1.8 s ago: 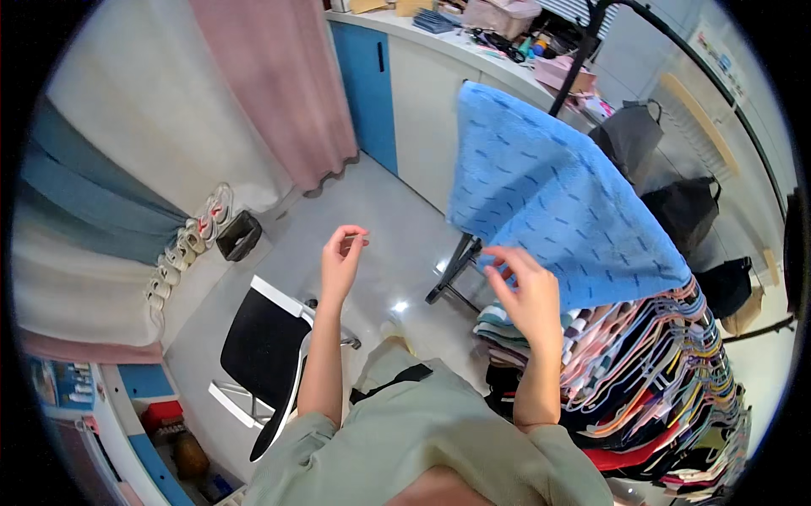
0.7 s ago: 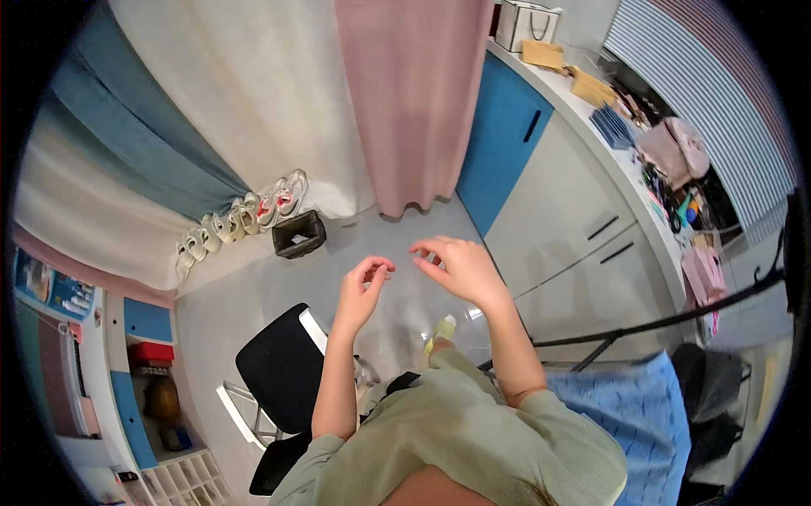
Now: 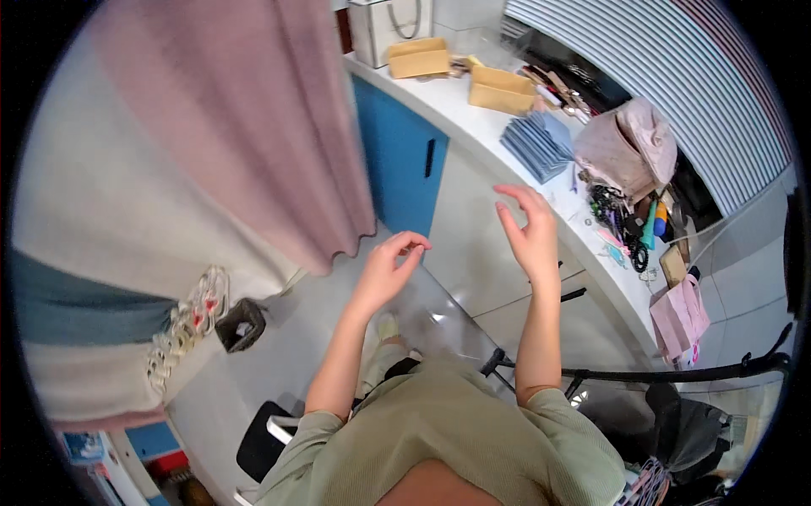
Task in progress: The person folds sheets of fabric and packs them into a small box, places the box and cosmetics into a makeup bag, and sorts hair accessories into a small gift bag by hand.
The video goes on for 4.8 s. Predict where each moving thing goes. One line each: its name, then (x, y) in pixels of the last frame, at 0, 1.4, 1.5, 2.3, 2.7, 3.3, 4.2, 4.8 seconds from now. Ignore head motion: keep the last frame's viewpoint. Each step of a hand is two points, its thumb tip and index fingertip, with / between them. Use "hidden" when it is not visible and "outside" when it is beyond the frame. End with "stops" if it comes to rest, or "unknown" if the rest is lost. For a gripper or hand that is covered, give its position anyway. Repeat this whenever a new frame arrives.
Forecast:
bunch of light blue fabric sheets: hidden (553, 128) (553, 127) (524, 69) (502, 56) (497, 77) (503, 91) (501, 90)
left hand: (419, 250)/(424, 247) (532, 138)/(542, 124) (534, 137)/(543, 124) (507, 79)/(504, 67) (487, 67)/(487, 52) (484, 83)/(490, 69) (487, 89)/(492, 83) (485, 99)/(502, 84)
right hand: (498, 208)/(498, 194) (583, 157)/(584, 155) (584, 155)/(585, 154) (548, 90)/(555, 83) (525, 76)/(532, 71) (518, 97)/(530, 91) (535, 119)/(538, 109) (532, 115)/(533, 100)

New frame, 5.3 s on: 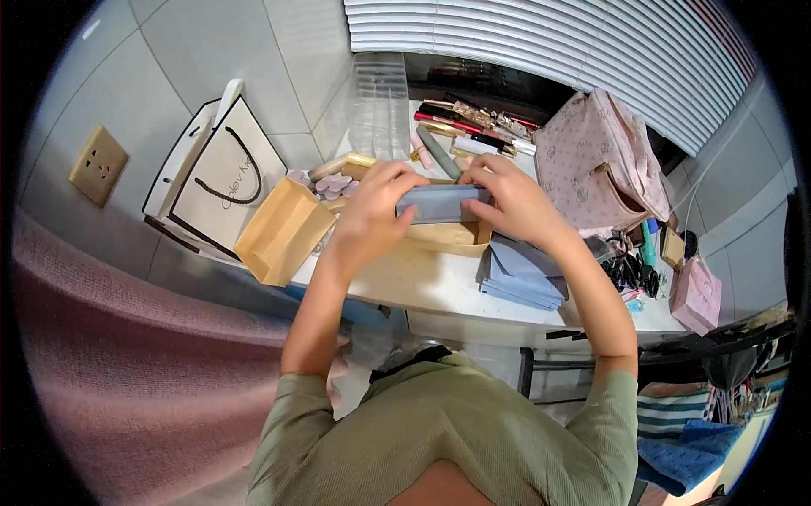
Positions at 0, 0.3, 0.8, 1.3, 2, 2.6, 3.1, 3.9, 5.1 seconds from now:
bunch of light blue fabric sheets: (523, 268) (523, 268) (523, 268) (527, 276) (531, 246) (474, 196) (444, 211) (440, 217) (425, 205)
left hand: (416, 208)/(426, 181) (413, 209)/(426, 179) (444, 212)/(459, 175) (493, 289)/(514, 266) (503, 242)/(511, 232) (426, 188)/(421, 168) (412, 205)/(411, 189) (408, 213)/(423, 182) (484, 214)/(504, 198)
right hand: (468, 203)/(466, 182) (466, 207)/(464, 182) (518, 212)/(513, 188) (551, 304)/(545, 262) (571, 259)/(561, 241) (519, 190)/(506, 172) (487, 205)/(477, 191) (496, 203)/(489, 168) (527, 241)/(521, 201)

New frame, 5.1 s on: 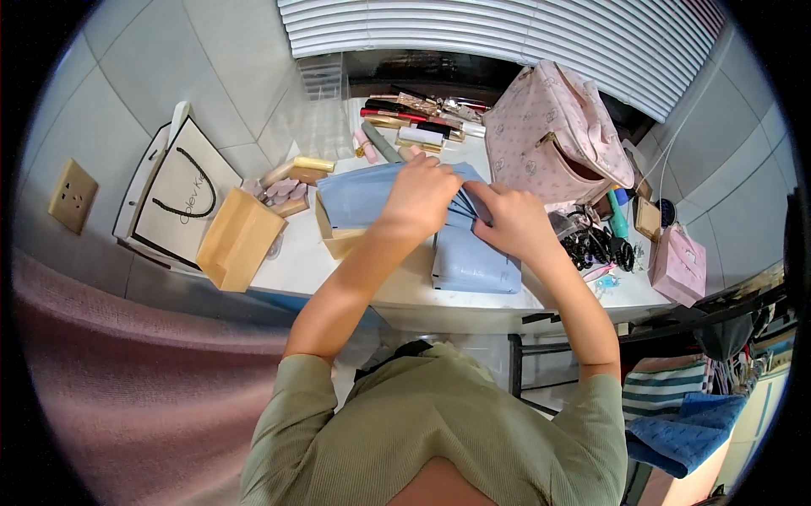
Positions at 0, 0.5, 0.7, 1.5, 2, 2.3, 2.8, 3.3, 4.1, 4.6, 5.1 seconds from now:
bunch of light blue fabric sheets: (465, 202) (464, 203) (466, 199) (491, 219) (487, 223) (489, 226) (411, 181) (367, 197) (373, 199) stops
left hand: (433, 201)/(454, 183) (431, 195)/(451, 179) (436, 186)/(453, 172) (445, 224)/(448, 193) (457, 236)/(447, 193) (457, 237)/(454, 205) (379, 195)/(368, 163) (344, 214)/(331, 190) (354, 205)/(351, 174) (454, 272)/(471, 249) (458, 284)/(478, 255)
right hand: (482, 224)/(471, 184) (485, 221)/(471, 191) (496, 219)/(478, 191) (515, 232)/(534, 168) (503, 244)/(519, 190) (511, 236)/(524, 186) (450, 184)/(444, 129) (402, 188)/(385, 163) (423, 198)/(405, 158) (499, 294)/(489, 248) (505, 289)/(504, 253)

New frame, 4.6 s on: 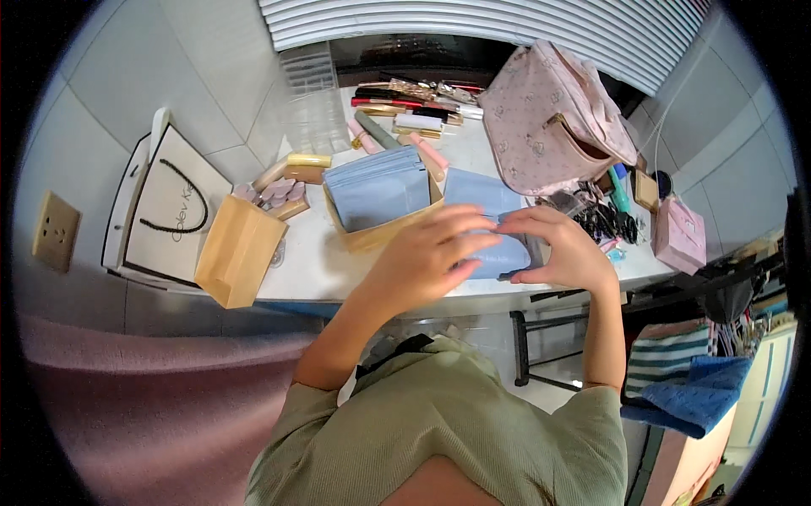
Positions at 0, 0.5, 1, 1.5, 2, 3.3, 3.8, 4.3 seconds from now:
bunch of light blue fabric sheets: (497, 254) (503, 250) (501, 229) (500, 213) (386, 180) (380, 194) stops
left hand: (473, 260)/(490, 237) (474, 271)/(491, 240) (473, 241)/(484, 223) (467, 225)/(473, 205) (354, 182)/(344, 165) (442, 238)/(448, 225) (471, 274)/(486, 245) (469, 269)/(484, 239)
right hand: (516, 278)/(503, 232) (521, 271)/(517, 236) (517, 246)/(513, 224) (524, 220)/(519, 203) (424, 178)/(415, 150) (480, 220)/(472, 205) (509, 280)/(500, 240) (513, 262)/(501, 237)

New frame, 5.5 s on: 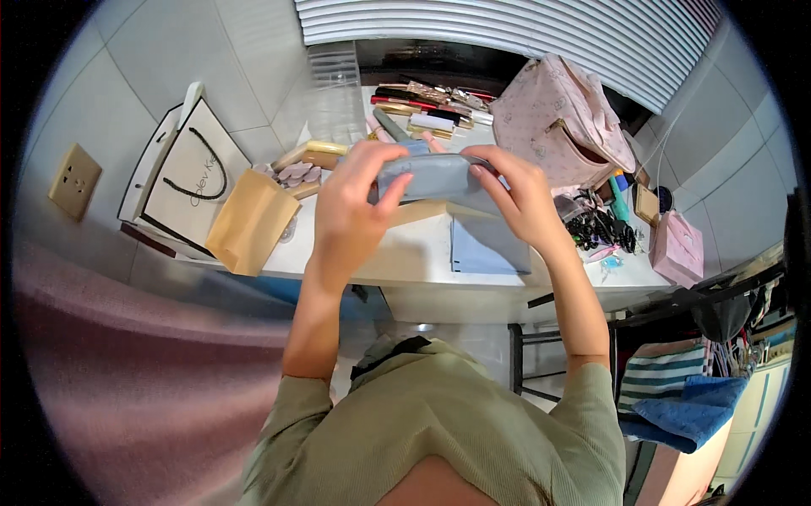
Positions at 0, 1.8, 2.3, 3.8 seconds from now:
bunch of light blue fabric sheets: (433, 177) (392, 194) (392, 194) hidden
bunch of light blue fabric sheets: (488, 247) (487, 249) (492, 248) (405, 179)
left hand: (408, 175)/(403, 153) (468, 272)/(480, 233) (466, 270)/(472, 237) (381, 176)/(367, 160)
right hand: (473, 172)/(463, 154) (504, 276)/(496, 236) (507, 271)/(498, 238) (446, 173)/(436, 150)

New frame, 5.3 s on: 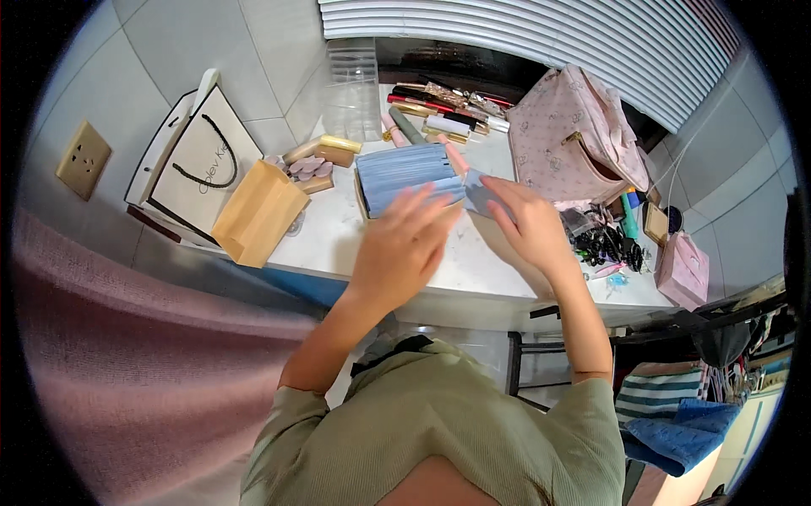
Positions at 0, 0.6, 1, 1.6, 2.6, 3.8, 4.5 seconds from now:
small tan cardboard box: (380, 207) (380, 207) (380, 207) (380, 207) (380, 207) (415, 204) (614, 264)
thin bunch of light blue fabric sheets: (480, 194) (492, 205) (498, 218) (423, 193) (417, 199) hidden hidden
left hand: (437, 238)/(455, 205) (489, 249)/(497, 209) (486, 230)/(506, 217) (397, 200)/(405, 181) (408, 220)/(406, 178) (399, 224)/(354, 145) (551, 199)/(561, 188)
right hand: (488, 219)/(487, 180) (504, 236)/(503, 222) (526, 231)/(528, 221) (453, 194)/(452, 178) (433, 209)/(427, 167) (434, 235)/(463, 135) (626, 292)/(665, 230)

